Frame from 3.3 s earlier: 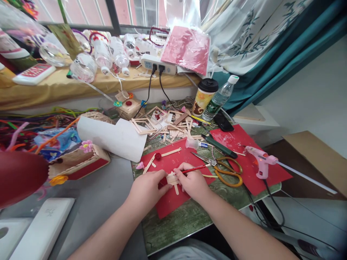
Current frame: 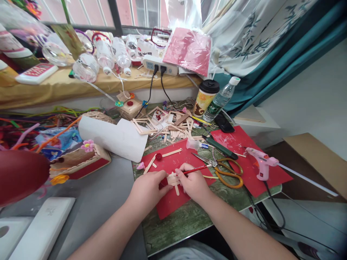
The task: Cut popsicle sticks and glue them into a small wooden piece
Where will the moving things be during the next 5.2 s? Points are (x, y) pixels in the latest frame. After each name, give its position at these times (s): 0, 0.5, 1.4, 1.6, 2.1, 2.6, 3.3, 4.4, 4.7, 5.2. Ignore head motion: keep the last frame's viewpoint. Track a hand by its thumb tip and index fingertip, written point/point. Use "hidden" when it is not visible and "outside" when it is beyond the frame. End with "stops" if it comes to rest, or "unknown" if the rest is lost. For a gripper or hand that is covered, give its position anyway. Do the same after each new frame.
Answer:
red pencil: (195, 170) (194, 170) (205, 173) (201, 171) (199, 173) (199, 173) (197, 174) (220, 164) (206, 157) (207, 157)
left hand: (168, 186)/(161, 185) (169, 186)/(161, 185) (178, 201)/(179, 187) (178, 205)/(177, 186) (177, 202)/(175, 183) (175, 202)/(175, 183) (173, 198)/(174, 181) (181, 220)/(181, 224) (180, 204)/(179, 192) (178, 210)/(179, 194)
right hand: (177, 169)/(179, 176) (177, 171)/(179, 178) (184, 169)/(183, 174) (182, 169)/(182, 175) (181, 170)/(181, 177) (180, 171)/(179, 177) (180, 171)/(180, 177) (213, 152)/(211, 148) (204, 147)/(201, 147) (204, 149)/(202, 144)

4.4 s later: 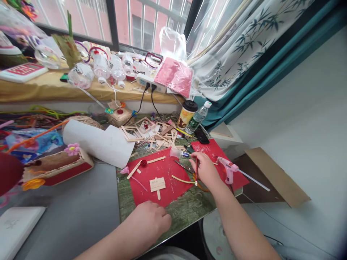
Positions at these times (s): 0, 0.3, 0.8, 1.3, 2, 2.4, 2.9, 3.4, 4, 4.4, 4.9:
red pencil: (196, 169) (186, 164) (187, 164) (166, 200) (162, 196) (165, 200) (162, 196) (164, 196) (177, 188) (180, 186) (174, 174)
blue and white eraser: (185, 154) (183, 154) (184, 154) (174, 164) (156, 180) (159, 181) (157, 180) (161, 172) (166, 162) stops
left hand: (161, 222)/(161, 225) (161, 207)/(161, 196) (159, 213)/(161, 198) (152, 218)/(161, 198) (154, 221)/(161, 195) (153, 221)/(162, 196) (153, 221)/(160, 194) (152, 222)/(160, 196) (154, 220)/(160, 198) stops
right hand: (191, 159)/(190, 156) (185, 156)/(183, 155) (185, 157)/(183, 152) (160, 184)/(155, 187) (157, 183)/(153, 187) (157, 183)/(154, 186) (157, 183)/(154, 187) (158, 180)/(155, 184) (160, 177)/(157, 179) (166, 171)/(158, 170) (156, 178)/(159, 183)

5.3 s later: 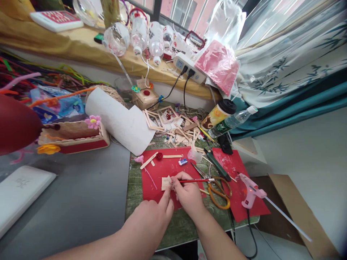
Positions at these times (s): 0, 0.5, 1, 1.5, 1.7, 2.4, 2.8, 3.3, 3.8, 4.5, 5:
red pencil: (192, 181) (193, 182) (193, 181) (193, 181) (193, 181) (192, 181) (194, 181) (193, 181) (203, 183) (195, 182) (194, 183)

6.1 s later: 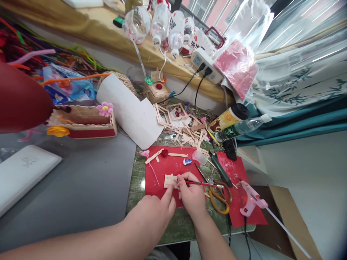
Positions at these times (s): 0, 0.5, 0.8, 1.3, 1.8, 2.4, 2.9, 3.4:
red pencil: (200, 183) (199, 184) (200, 184) (206, 187) (202, 187) stops

